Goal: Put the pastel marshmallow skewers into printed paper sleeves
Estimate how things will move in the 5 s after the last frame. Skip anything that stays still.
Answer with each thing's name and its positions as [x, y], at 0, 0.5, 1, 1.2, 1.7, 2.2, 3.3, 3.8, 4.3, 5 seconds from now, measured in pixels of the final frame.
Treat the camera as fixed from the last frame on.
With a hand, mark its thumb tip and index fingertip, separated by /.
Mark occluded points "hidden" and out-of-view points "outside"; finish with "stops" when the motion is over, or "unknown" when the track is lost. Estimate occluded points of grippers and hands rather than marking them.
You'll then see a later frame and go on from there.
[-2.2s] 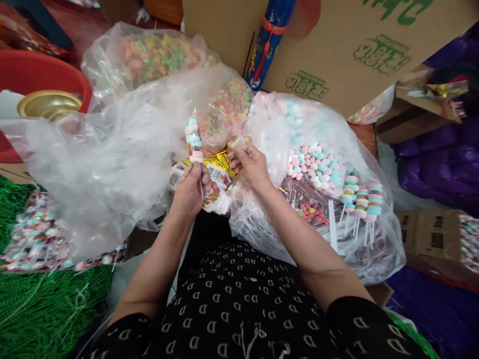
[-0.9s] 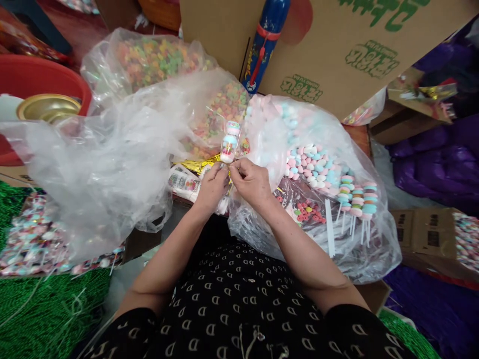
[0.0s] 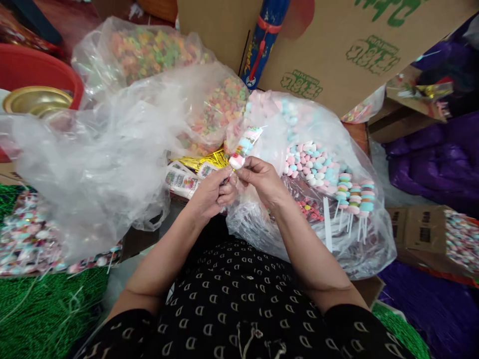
wrapped pastel marshmallow skewer: [244, 148] [241, 137] [243, 138] [237, 143] [237, 159] [230, 197] [354, 243] [369, 300] hidden hidden
gold twist tie: [234, 172] [233, 165] [235, 165] [234, 170] [244, 172] [241, 170] hidden hidden hidden hidden
left hand: [234, 160]/[231, 184] [234, 155]/[234, 178] [238, 158]/[233, 173] [238, 160]/[239, 155] [246, 177]/[239, 197] [238, 171]/[234, 167] [309, 229]/[390, 259] [280, 195]/[309, 196] [208, 182]/[208, 174] [216, 177]/[213, 172]
right hand: [232, 168]/[235, 170] [234, 162]/[238, 171] [239, 165]/[238, 172] [241, 170]/[240, 176] [247, 160]/[248, 169] [245, 172]/[246, 182] [372, 268]/[356, 262] [394, 304]/[392, 320] unknown

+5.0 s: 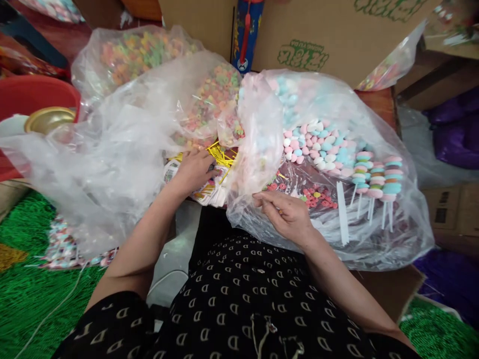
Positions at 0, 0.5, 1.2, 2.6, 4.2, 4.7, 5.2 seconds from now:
pastel marshmallow skewer: [362, 171] [362, 171] [362, 171] [362, 171] [362, 171] [362, 171] [389, 163]
clear printed sleeve: hidden hidden [200, 165] [284, 184] [291, 187] [285, 176] [276, 172]
left hand: [216, 172]/[213, 167] [211, 161]/[213, 164] [198, 149]/[193, 149] [275, 189]/[267, 184] [298, 166]/[269, 179] [293, 163]/[261, 176] [276, 155]/[256, 174]
right hand: [264, 203]/[248, 198] [243, 189]/[229, 186] [233, 171]/[228, 166] [298, 182]/[300, 169] unknown

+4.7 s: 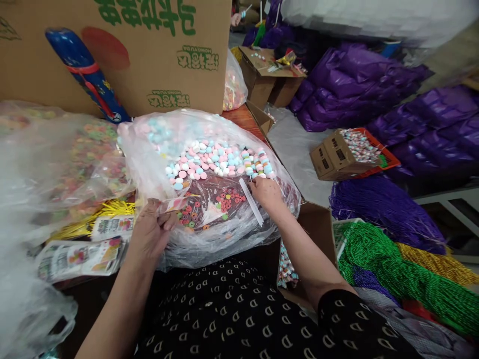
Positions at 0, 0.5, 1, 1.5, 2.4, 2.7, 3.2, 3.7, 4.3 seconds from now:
pastel marshmallow skewer: [250, 165] [252, 157] [194, 161] [171, 186] [216, 205] [217, 208] [219, 207] [211, 212] [196, 202]
clear printed sleeve: [172, 205] [166, 205] [183, 208] [191, 220] [172, 208] [173, 208] [184, 210] [195, 215] [179, 200]
left hand: [166, 195]/[154, 214] [154, 192]/[151, 215] [163, 200]/[168, 214] unknown
right hand: [251, 183]/[253, 185] [255, 181]/[254, 182] [222, 200]/[219, 204] [203, 214]/[202, 220] [242, 221]/[240, 225] [245, 221]/[243, 225] [249, 219]/[248, 217] [242, 218]/[240, 219] [223, 220]/[222, 221]

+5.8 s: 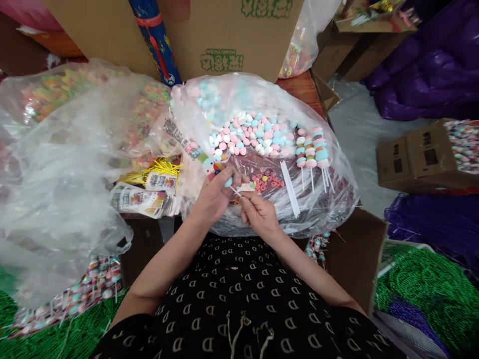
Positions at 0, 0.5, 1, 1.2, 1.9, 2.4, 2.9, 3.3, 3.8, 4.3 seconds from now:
pastel marshmallow skewer: [213, 171] [210, 172] [209, 170] [205, 169] [173, 178] [184, 185] [193, 179] [191, 186] [200, 181] [202, 183]
clear printed sleeve: [194, 151] [195, 159] [188, 153] [183, 151] [149, 172] [155, 180] [158, 172] [160, 184] [173, 176] [178, 172]
left hand: [234, 167]/[230, 172] [214, 153]/[211, 157] [199, 148]/[204, 152] [200, 150]/[209, 158] [130, 149]/[150, 156] [142, 156]/[162, 168] [135, 159]/[165, 159] [124, 158]/[149, 158] [161, 159]/[179, 155] [178, 157]/[189, 153]
right hand: [240, 199]/[233, 198] [243, 199]/[236, 195] [239, 194]/[235, 192] [233, 191]/[229, 191] [211, 193]/[213, 198] [217, 199]/[222, 207] [223, 196]/[227, 194] [223, 197]/[230, 191] [222, 195]/[228, 189] [217, 196]/[219, 196]

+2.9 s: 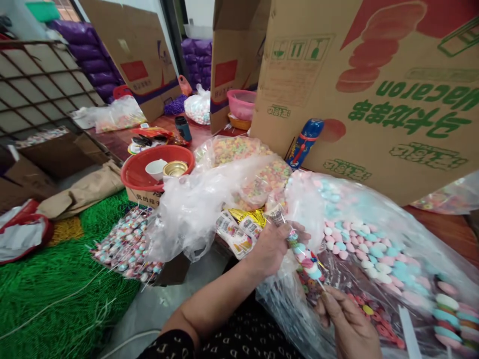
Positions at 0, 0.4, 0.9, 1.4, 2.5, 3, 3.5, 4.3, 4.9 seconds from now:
pastel marshmallow skewer: [303, 256] [296, 259] [301, 258] [308, 264] [325, 263] [322, 261] [321, 256] [381, 299] [347, 254]
clear printed sleeve: [293, 239] [285, 246] [292, 244] [300, 245] [317, 246] [317, 247] [318, 241] [381, 299] [348, 253]
gold twist tie: hidden hidden [322, 265] [330, 269] hidden hidden [348, 272] hidden hidden
left hand: [293, 226]/[297, 230] [281, 218]/[280, 218] [302, 233]/[299, 227] [318, 241]/[311, 234] [335, 278]/[325, 282] [331, 254]/[330, 255] [350, 272]/[335, 283] [364, 318]/[342, 314] [341, 278]/[325, 281]
right hand: [321, 293]/[315, 289] [320, 294]/[318, 288] [316, 289]/[314, 282] [314, 287]/[306, 283] [340, 292]/[327, 272] [328, 291]/[318, 268] [332, 294]/[317, 294] [373, 306]/[359, 290] [404, 314]/[391, 296]

